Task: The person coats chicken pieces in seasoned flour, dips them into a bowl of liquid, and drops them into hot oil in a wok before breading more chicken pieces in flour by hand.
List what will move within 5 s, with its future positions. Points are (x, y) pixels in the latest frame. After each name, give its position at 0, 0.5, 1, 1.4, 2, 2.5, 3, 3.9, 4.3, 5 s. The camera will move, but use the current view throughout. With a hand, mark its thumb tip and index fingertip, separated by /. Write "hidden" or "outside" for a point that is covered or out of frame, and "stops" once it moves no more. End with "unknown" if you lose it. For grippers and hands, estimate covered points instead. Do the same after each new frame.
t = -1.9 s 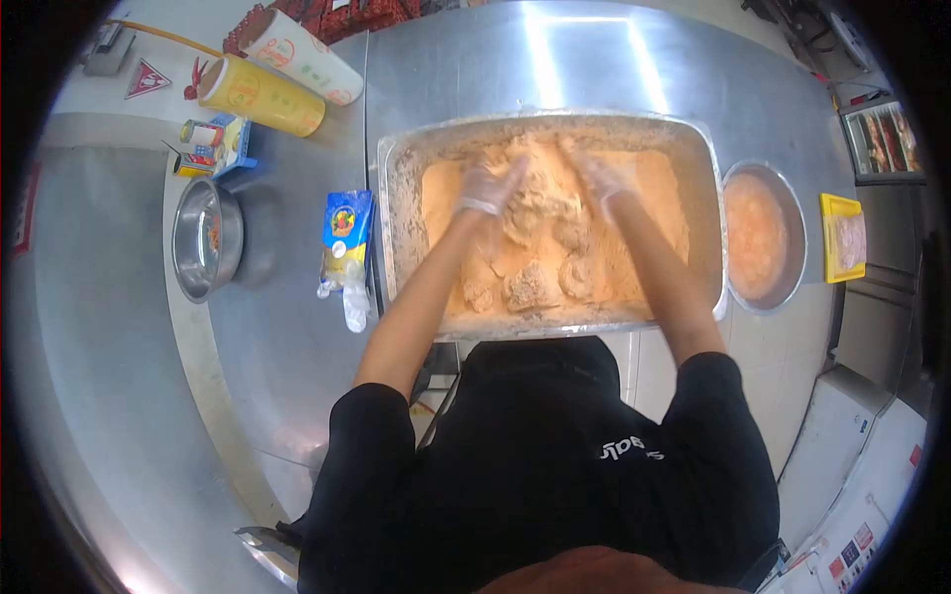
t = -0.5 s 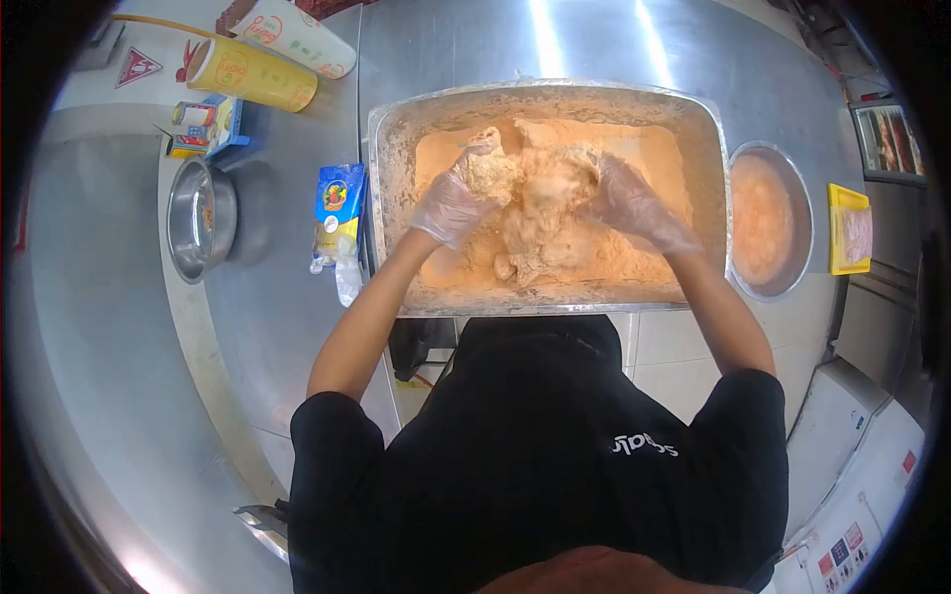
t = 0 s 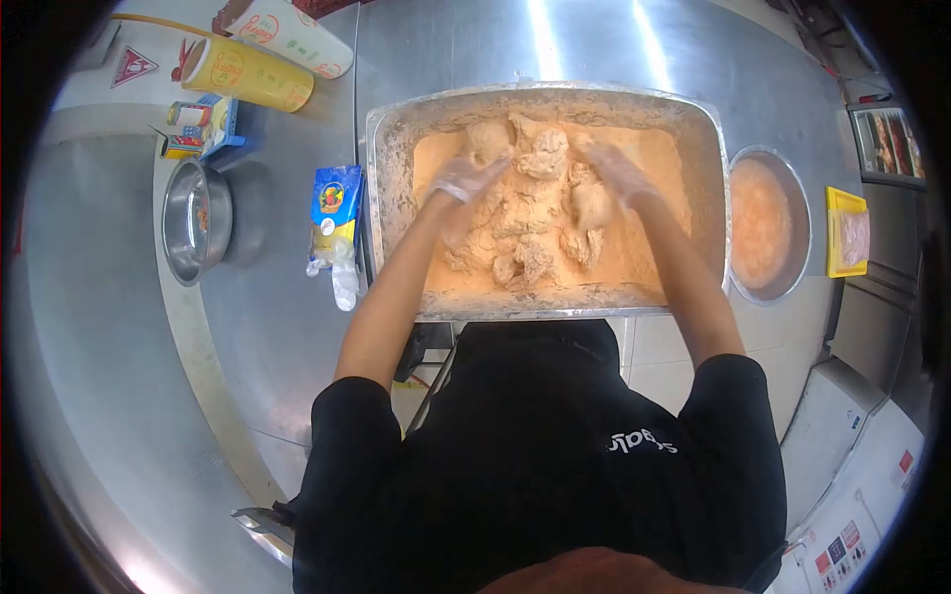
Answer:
flour-coated chicken piece: (591, 203) (587, 221) (584, 182) (557, 181) (576, 172) (562, 148) (598, 152) (601, 206) (641, 181) (641, 181)
flour-coated chicken piece: hidden hidden hidden hidden hidden hidden hidden (635, 199) (646, 203) (693, 197)
flour-coated chicken piece: (489, 143) (481, 208) (528, 177) hidden hidden hidden hidden (514, 199) (522, 199) (497, 182)
left hand: (516, 165)/(469, 145) (498, 210)/(481, 175) (541, 188)/(540, 156) (547, 206)/(537, 171) (559, 200)/(556, 158) (564, 168)/(546, 132) (587, 170)/(567, 124) (511, 208)/(515, 179) (520, 200)/(524, 175) (485, 186)/(485, 160)
right hand: (581, 139)/(591, 137) (579, 234)/(584, 198) (574, 197)/(578, 156) (560, 218)/(570, 173) (585, 203)/(587, 162) (590, 179)/(595, 160) (629, 174)/(632, 171) (618, 217)/(615, 183) (642, 216)/(636, 200) (688, 203)/(689, 187)

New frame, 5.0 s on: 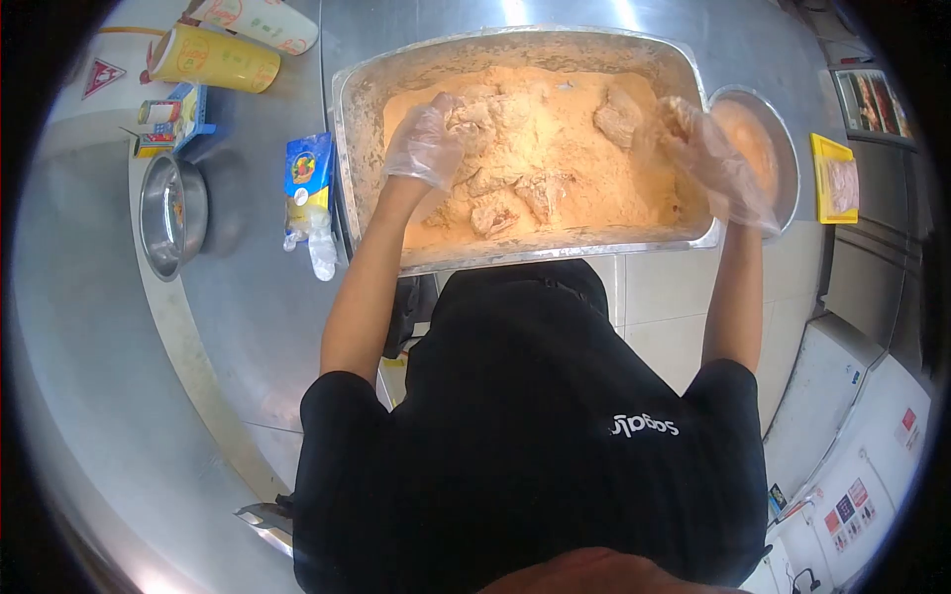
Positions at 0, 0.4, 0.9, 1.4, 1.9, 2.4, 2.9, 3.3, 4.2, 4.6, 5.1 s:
flour-coated chicken piece: (617, 119) (617, 119) (587, 109) (542, 89) (591, 102) (643, 188) (642, 151) (606, 102) stops
flour-coated chicken piece: (673, 122) (586, 191) (587, 194) (587, 194) (587, 194) (587, 194) (585, 186) (596, 144) (645, 126) stops
flour-coated chicken piece: hidden hidden hidden hidden (481, 103) (481, 103) (481, 103) (481, 103) (481, 103) (476, 113) (650, 91)
flour-coated chicken piece: (468, 126) (483, 125) (483, 119) (479, 129) (475, 139) (475, 139) (475, 139) (475, 139) (478, 141) (446, 164) (458, 163)
left hand: (455, 131)/(454, 106) (482, 138)/(476, 117) (498, 132)/(486, 99) (540, 105)/(525, 83) (586, 119)/(566, 96) (581, 141)/(568, 123) (591, 205)/(582, 179) (598, 150)/(581, 122) (477, 151)/(472, 123) (415, 140)/(400, 122) (452, 163)/(451, 136)
right hand: (669, 133)/(669, 118) (577, 201)/(581, 175) (590, 120)/(597, 94) (557, 117)/(559, 75) (591, 125)/(601, 104) (635, 189)/(641, 185) (650, 144)/(652, 142) (618, 164)/(619, 133) (549, 119)/(559, 100) (485, 121)/(500, 120) (650, 88)/(652, 70)

